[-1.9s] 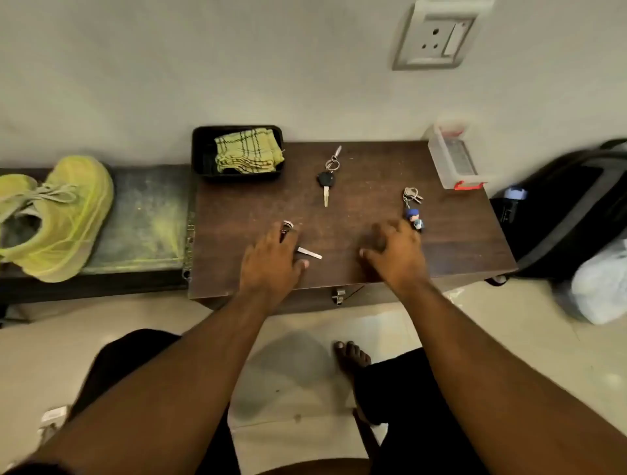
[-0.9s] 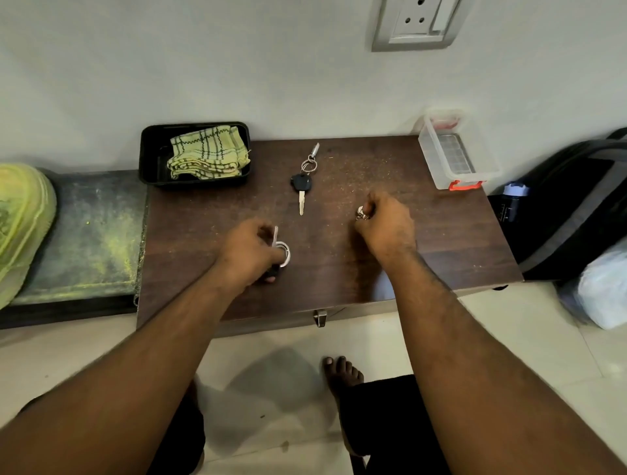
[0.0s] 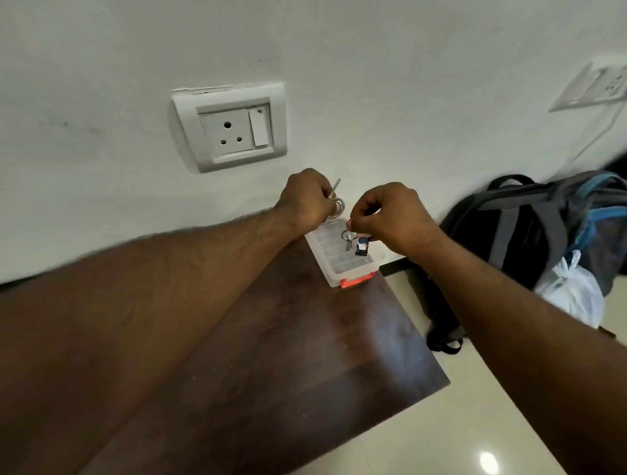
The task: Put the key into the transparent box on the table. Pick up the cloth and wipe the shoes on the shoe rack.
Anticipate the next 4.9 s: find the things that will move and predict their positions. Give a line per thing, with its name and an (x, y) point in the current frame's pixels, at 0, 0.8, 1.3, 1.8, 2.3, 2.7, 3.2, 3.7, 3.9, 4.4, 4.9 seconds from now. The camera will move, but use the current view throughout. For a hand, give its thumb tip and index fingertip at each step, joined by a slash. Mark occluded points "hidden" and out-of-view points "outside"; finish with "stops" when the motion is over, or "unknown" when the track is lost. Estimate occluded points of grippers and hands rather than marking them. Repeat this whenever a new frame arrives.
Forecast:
black key with thick metal ring: (335, 204) (337, 224) (329, 226) (320, 228) (320, 228) (320, 228) (320, 228) (320, 228) (320, 228) hidden hidden
keys with blue figurine keychain: (357, 242) (347, 257) (345, 260) (343, 263) (343, 263) (343, 263) (343, 263) (343, 263) (343, 263) hidden hidden
black-headed key with small metal tag: (188, 298) (188, 298) (188, 298) (191, 317) (275, 237) (330, 206) (339, 248) hidden hidden hidden hidden
yellow checked cloth: (16, 320) (16, 320) (16, 320) (16, 320) (16, 320) (16, 320) (16, 320) (16, 320) (16, 320) (16, 320) outside
left hand: (338, 207)/(333, 210) (335, 220)/(337, 212) (200, 327)/(201, 306) (126, 462)/(116, 415) (206, 377)/(189, 340) (284, 350)/(263, 308) (273, 342)/(268, 299) (275, 347)/(254, 298) (189, 368)/(174, 314) outside outside
right hand: (354, 225)/(356, 224) (350, 248)/(347, 245) (274, 257)/(270, 257) (165, 339)/(130, 325) (256, 262)/(241, 253) (328, 218)/(318, 211) (333, 254)/(329, 248) (313, 228)/(303, 232) (232, 273)/(230, 270) outside outside

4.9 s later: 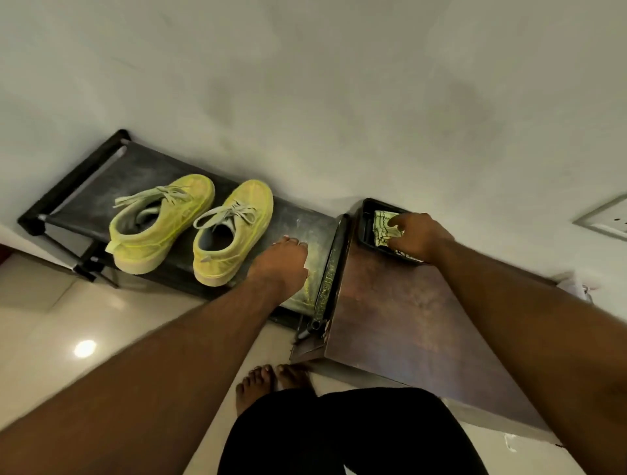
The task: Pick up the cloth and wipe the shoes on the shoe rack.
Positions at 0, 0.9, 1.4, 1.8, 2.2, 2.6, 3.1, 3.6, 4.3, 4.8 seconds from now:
yellow checked cloth: (388, 231) (404, 202) (324, 255) (320, 239) (342, 229) (312, 227) (288, 250) (298, 257) (300, 252) (307, 250)
yellow sneaker: (233, 231) (233, 231) (242, 223) (237, 231) (266, 259) (277, 255) (274, 236) (277, 246) stops
left hand: (307, 265)/(303, 240) (269, 268)/(260, 248) (246, 225)/(236, 225) (263, 239)/(238, 229) (246, 222)/(255, 259) (259, 233)/(279, 251) (247, 225)/(271, 246) (254, 238)/(272, 252) (253, 237)/(271, 249) (250, 237)/(267, 246)
right hand: (389, 240)/(390, 221) (408, 198)/(402, 177) (340, 245)/(321, 234) (331, 223)/(314, 216) (350, 221)/(345, 209) (316, 242)/(306, 216) (291, 269)/(271, 246) (299, 259)/(293, 252) (300, 260)/(289, 247) (307, 256)/(298, 245)

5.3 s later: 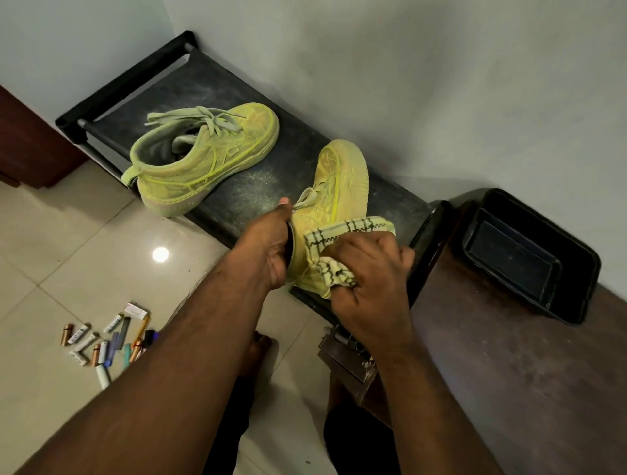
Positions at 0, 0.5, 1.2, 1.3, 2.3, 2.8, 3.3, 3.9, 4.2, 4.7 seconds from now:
yellow checked cloth: (338, 250) (361, 234) (371, 234) (356, 258) (342, 257) (366, 248) (356, 242) (336, 252) (329, 255) (351, 240)
yellow sneaker: (330, 212) (330, 216) (339, 216) (336, 213) (346, 209) (313, 238) (298, 244) (297, 252) (292, 254) (294, 257)
left hand: (293, 199)/(320, 215) (299, 197)/(318, 215) (313, 178)/(319, 198) (304, 177)/(313, 198) (309, 158)/(307, 200) (287, 150)/(277, 200) (293, 190)/(292, 214) (319, 196)/(283, 233) (316, 189)/(271, 217) (315, 171)/(277, 214)
right hand: (337, 275)/(323, 250) (359, 255)/(346, 228) (364, 247)/(359, 221) (349, 259)/(343, 242) (339, 265)/(332, 236) (361, 258)/(356, 228) (343, 278)/(326, 253) (332, 284)/(318, 264) (323, 280)/(310, 262) (346, 271)/(332, 243)

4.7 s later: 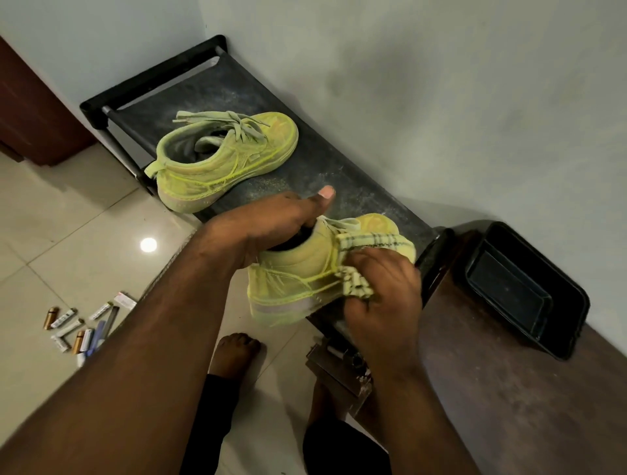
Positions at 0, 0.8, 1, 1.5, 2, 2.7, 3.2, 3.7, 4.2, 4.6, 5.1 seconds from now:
yellow checked cloth: (364, 257) (391, 258) (404, 253) (359, 281) (371, 275) (376, 267) (443, 249) (383, 244) (393, 247) (371, 271) (376, 273)
yellow sneaker: (310, 266) (327, 272) (328, 267) (338, 256) (363, 237) (383, 188) (364, 200) (334, 230) (298, 244) (274, 266) (296, 274)
left hand: (338, 187)/(298, 223) (362, 200)/(312, 233) (349, 201)/(302, 230) (356, 204)/(315, 229) (366, 216)/(331, 248) (366, 200)/(324, 226) (340, 190)/(315, 219) (348, 184)/(315, 212) (313, 189)/(278, 213) (293, 212)/(250, 216) (314, 235)/(300, 244)
right hand: (357, 286)/(345, 257) (368, 289)/(355, 252) (387, 289)/(378, 246) (350, 287)/(353, 252) (369, 275)/(372, 241) (381, 278)/(388, 227) (436, 256)/(466, 218) (367, 276)/(380, 216) (385, 283)/(409, 226) (372, 303)/(370, 246) (376, 284)/(367, 246)

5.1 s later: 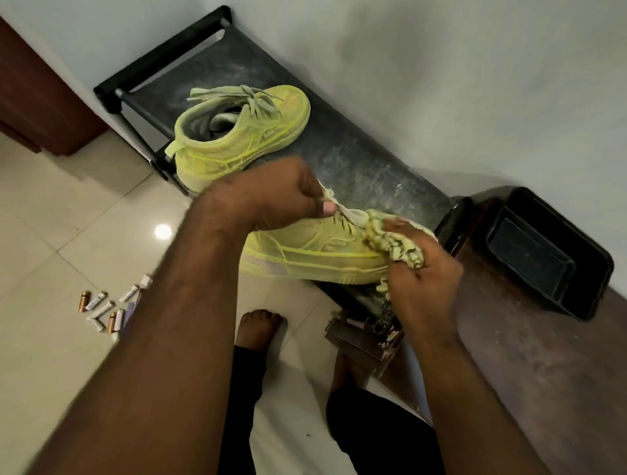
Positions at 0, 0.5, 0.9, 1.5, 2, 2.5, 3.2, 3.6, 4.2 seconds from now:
yellow checked cloth: (397, 243) (369, 263) (387, 232) (386, 222) (398, 222) (413, 232) (422, 235) (428, 231) (434, 216)
yellow sneaker: (318, 247) (346, 229) (358, 192) (366, 187) (370, 176) (400, 174) (418, 178) (425, 182) (407, 200)
left hand: (335, 208)/(321, 218) (341, 208)/(337, 210) (355, 200)/(355, 197) (354, 172)/(352, 171) (347, 164)/(351, 161) (394, 209)/(404, 214) (405, 219)/(430, 227) (406, 216)/(424, 230) (379, 199)/(392, 197)
right hand: (397, 254)/(387, 217) (373, 272)/(358, 238) (382, 255)/(378, 208) (375, 256)/(373, 203) (392, 240)/(412, 193) (412, 237)/(402, 212) (424, 231)/(409, 218) (427, 235)/(422, 201) (433, 229)/(428, 199)

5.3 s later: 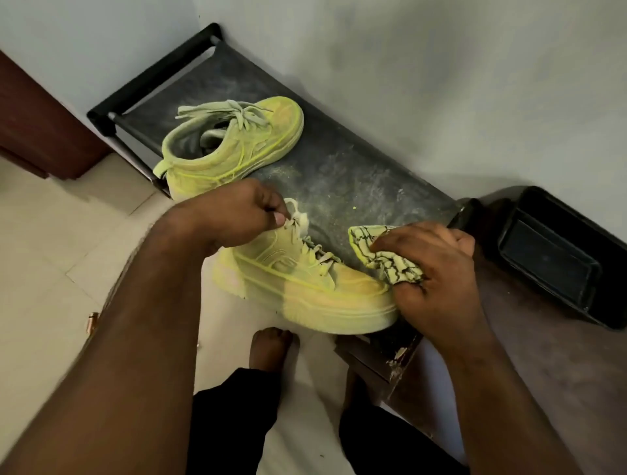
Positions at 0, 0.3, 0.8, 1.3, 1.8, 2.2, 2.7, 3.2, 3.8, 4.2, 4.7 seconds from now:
yellow checked cloth: (385, 255) (425, 254) (418, 289) (417, 300) (421, 310) (409, 293) (400, 299) (429, 340) (409, 285) (367, 250) (368, 245)
yellow sneaker: (302, 279) (337, 265) (369, 260) (370, 265) (374, 266) (371, 260) (367, 262) (370, 268) (366, 257) (369, 243) (362, 244)
left hand: (285, 217)/(292, 222) (322, 197)/(342, 195) (347, 223)/(357, 219) (378, 218)/(357, 232) (365, 220)/(346, 232) (362, 217)/(352, 219) (349, 167)/(350, 183) (352, 173)/(356, 193) (343, 222)/(359, 203) (332, 214)/(355, 200) (343, 225)/(360, 206)
right hand: (395, 275)/(369, 244) (438, 276)/(404, 236) (409, 342)/(382, 307) (396, 343)/(380, 320) (444, 364)/(410, 354) (419, 349)/(399, 344) (417, 361)/(401, 357) (444, 345)/(428, 344) (413, 347)/(401, 335) (365, 331)/(360, 318) (370, 327)/(369, 317)

